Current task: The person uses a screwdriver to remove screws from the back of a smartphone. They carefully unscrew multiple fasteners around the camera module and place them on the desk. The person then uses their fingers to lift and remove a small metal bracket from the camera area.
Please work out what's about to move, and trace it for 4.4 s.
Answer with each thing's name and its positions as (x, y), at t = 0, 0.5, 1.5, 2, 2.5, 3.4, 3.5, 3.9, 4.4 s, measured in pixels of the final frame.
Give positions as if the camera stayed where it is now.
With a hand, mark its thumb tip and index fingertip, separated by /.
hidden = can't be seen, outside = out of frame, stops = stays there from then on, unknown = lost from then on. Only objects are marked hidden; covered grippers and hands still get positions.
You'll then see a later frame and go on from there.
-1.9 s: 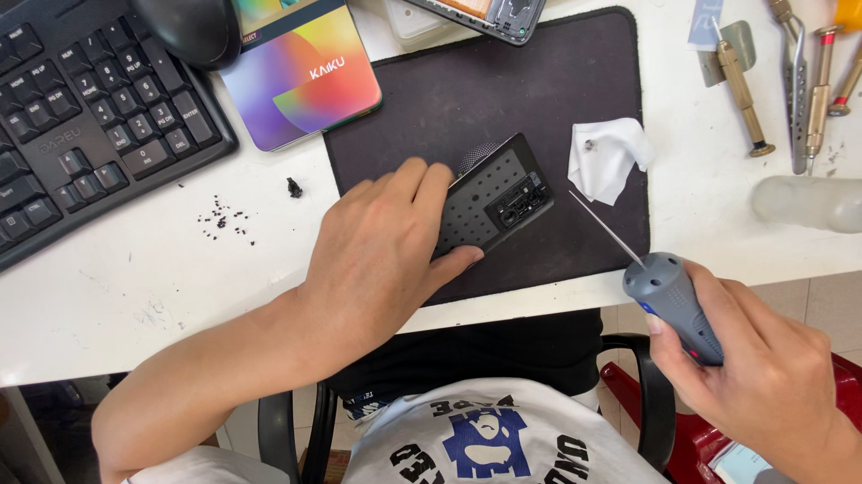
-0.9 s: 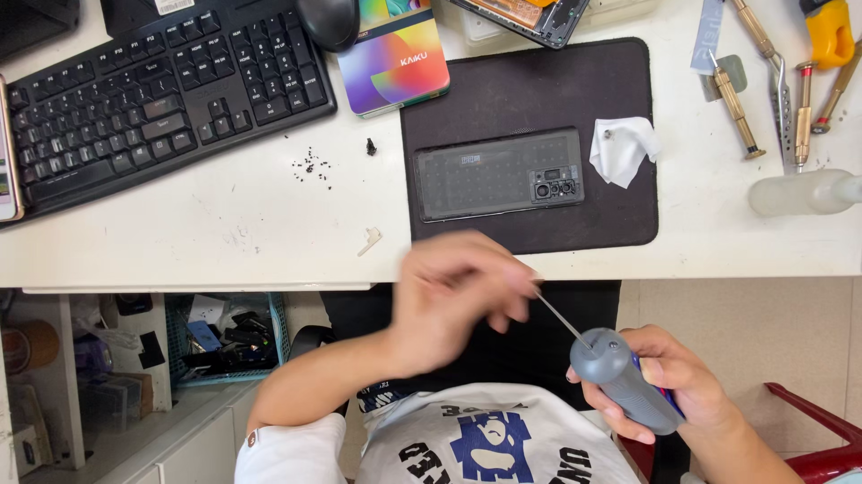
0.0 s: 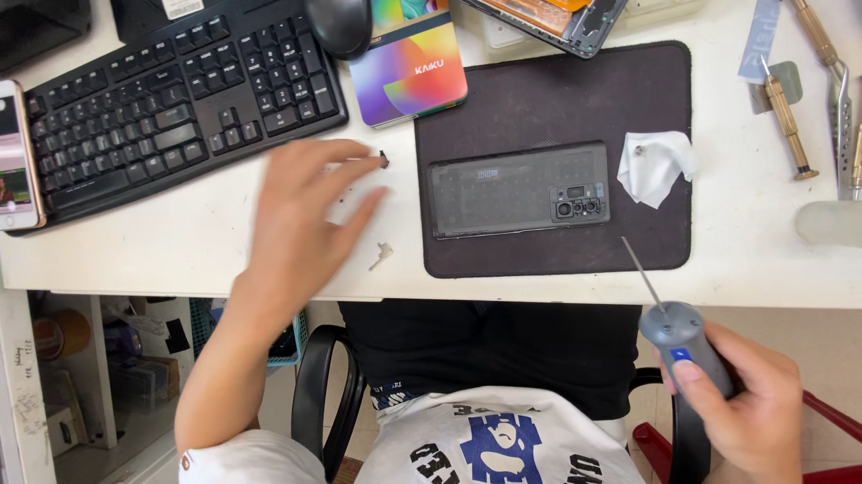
gray electric screwdriver: (683, 343) (651, 344) (624, 338) stops
left hand: (383, 194)/(377, 160) (532, 228)/(496, 175) (526, 213)/(495, 189) stops
right hand: (677, 360)/(677, 323) (643, 359)/(668, 312) (622, 371)/(647, 315) stops

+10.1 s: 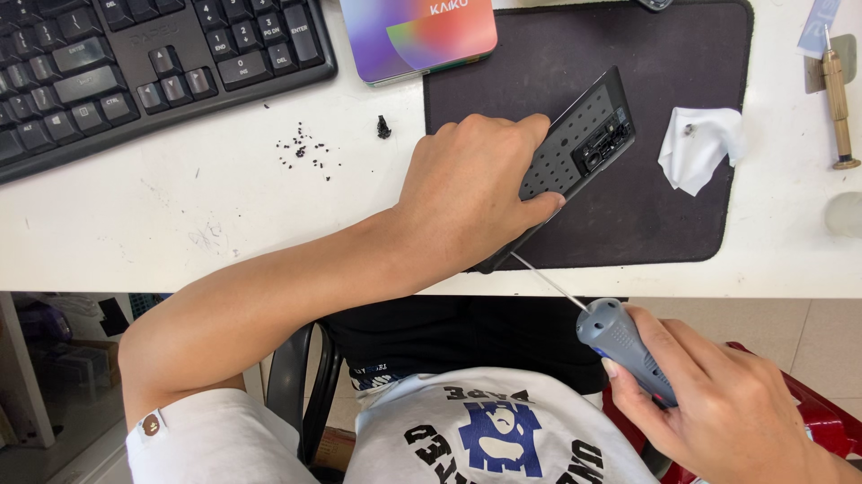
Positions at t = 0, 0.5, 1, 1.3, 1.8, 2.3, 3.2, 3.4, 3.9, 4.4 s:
black smartphone: (543, 169) (544, 170) (543, 170) (544, 170) (543, 169) (543, 170) (542, 170) (544, 170) (539, 166) (568, 162)
gray electric screwdriver: (620, 342) (620, 335) (616, 341) (617, 341) (623, 339) (613, 343) (614, 342) (611, 345) (620, 338) (645, 360)
left hand: (551, 202)/(519, 174) (552, 202)/(520, 173) (552, 203)/(520, 173) (553, 202)/(520, 172) (551, 203)/(519, 173) (550, 203)/(520, 171) (550, 203)/(518, 173) (552, 203)/(520, 171) (553, 200)/(520, 149) (563, 326)/(578, 260)
right hand: (622, 376)/(643, 316) (620, 372)/(643, 313) (620, 374)/(644, 319) (618, 374)/(642, 320) (620, 374)/(644, 316) (617, 377)/(640, 321) (616, 376)/(638, 318) (613, 378)/(636, 321) (619, 371)/(642, 316) (646, 383)/(642, 335)

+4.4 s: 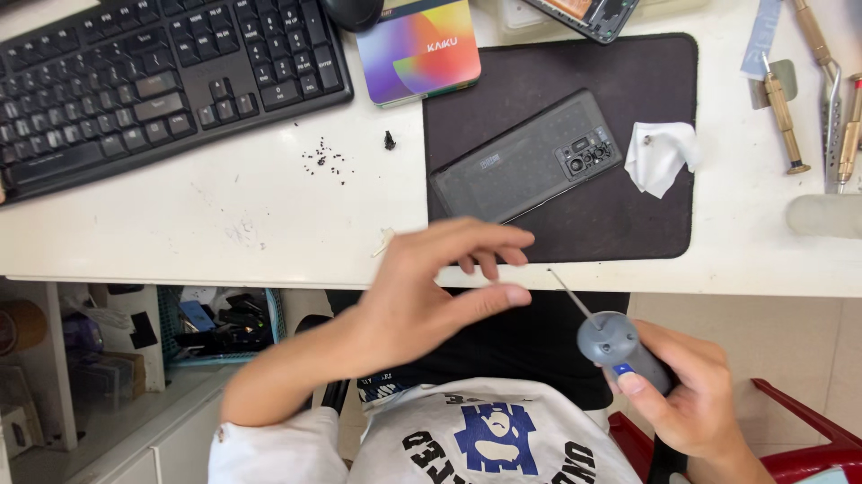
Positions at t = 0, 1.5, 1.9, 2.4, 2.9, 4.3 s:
black smartphone: (525, 160) (525, 160) (536, 173) (528, 153) stops
gray electric screwdriver: (620, 350) (650, 315) (651, 316) (623, 334) (619, 336) (613, 333)
left hand: (522, 291)/(531, 236) (417, 191)/(400, 149) (528, 214)/(487, 159) (527, 192)/(497, 168) stops
right hand: (620, 370)/(617, 328) (648, 330)/(640, 299) (644, 333)/(662, 287) (627, 361)/(638, 302) (626, 367)/(634, 311) (614, 364)/(625, 306)

